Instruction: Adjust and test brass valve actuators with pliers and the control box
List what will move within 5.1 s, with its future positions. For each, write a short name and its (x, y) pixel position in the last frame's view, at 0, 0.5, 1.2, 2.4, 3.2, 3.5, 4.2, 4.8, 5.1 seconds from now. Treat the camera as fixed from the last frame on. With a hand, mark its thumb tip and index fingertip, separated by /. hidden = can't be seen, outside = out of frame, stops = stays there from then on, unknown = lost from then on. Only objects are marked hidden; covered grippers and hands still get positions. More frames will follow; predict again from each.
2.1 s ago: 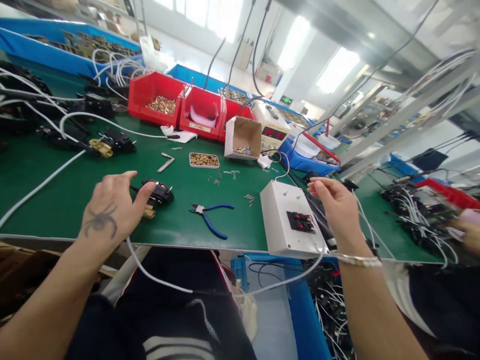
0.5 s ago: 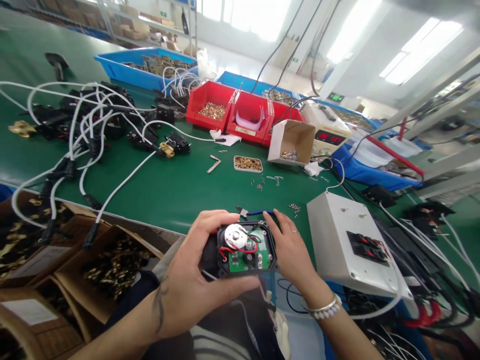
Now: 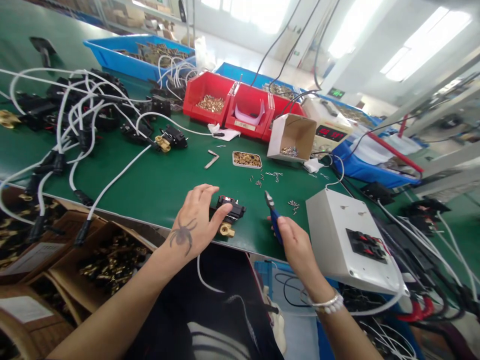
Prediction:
black actuator with brass valve and white cable: (228, 214) (237, 219) (252, 232) (251, 230) (251, 230) (251, 230) (252, 229) (247, 229) (259, 238)
blue-handled cutting pliers: (274, 216) (278, 246) (306, 253) (351, 244) (320, 247) (329, 247) (321, 246) (289, 231) (286, 229)
left hand: (230, 206)/(219, 191) (236, 236)/(234, 220) (255, 255)/(244, 235) (255, 253)/(243, 233) (255, 253)/(242, 234) (255, 252)/(241, 233) (252, 251)/(240, 232) (246, 248)/(234, 230) (255, 263)/(248, 240)
right hand: (277, 216)/(268, 220) (272, 251)/(271, 238) (298, 256)/(293, 239) (318, 239)/(320, 228) (303, 242)/(299, 231) (309, 238)/(308, 227) (302, 239)/(299, 229) (281, 235)/(282, 219) (277, 239)/(280, 214)

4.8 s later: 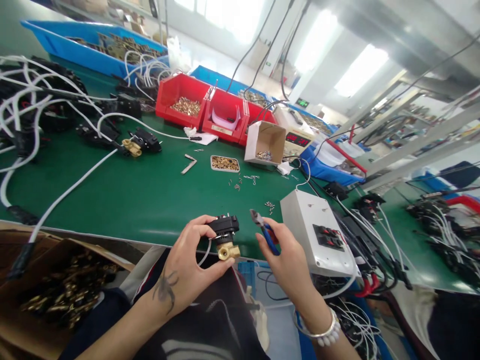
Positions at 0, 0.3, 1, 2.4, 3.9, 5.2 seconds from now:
black actuator with brass valve and white cable: (225, 234) (235, 243) (259, 264) (254, 273) (212, 226) (222, 232)
left hand: (225, 253)/(212, 236) (232, 267)/(223, 246) (252, 289)/(260, 273) (268, 297)/(247, 251) (217, 232)/(204, 211) (226, 229)/(216, 214)
right hand: (258, 235)/(259, 221) (253, 240)/(256, 216) (268, 269)/(267, 232) (311, 201)/(308, 196) (317, 195)/(309, 199) (316, 196)/(312, 201)

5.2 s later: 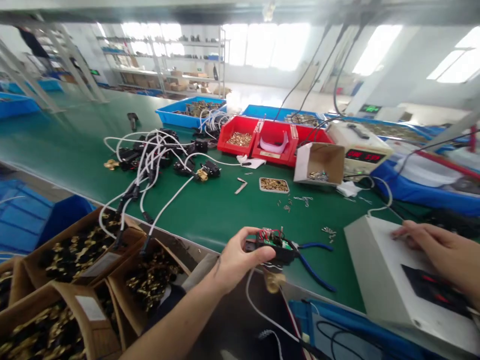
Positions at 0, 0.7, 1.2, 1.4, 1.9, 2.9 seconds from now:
black actuator with brass valve and white cable: (271, 253) (285, 272) (287, 277) (289, 281) (260, 284) (247, 287)
left hand: (276, 249)/(265, 235) (272, 252)/(279, 247) (264, 250)/(283, 249) (262, 253)/(292, 263) (275, 272)/(306, 272) (263, 259)/(288, 284)
right hand: (402, 229)/(397, 235) (412, 222)/(397, 238) (408, 225)/(391, 232) (404, 224)/(392, 232) (397, 230)/(391, 230) (396, 231)/(397, 234)

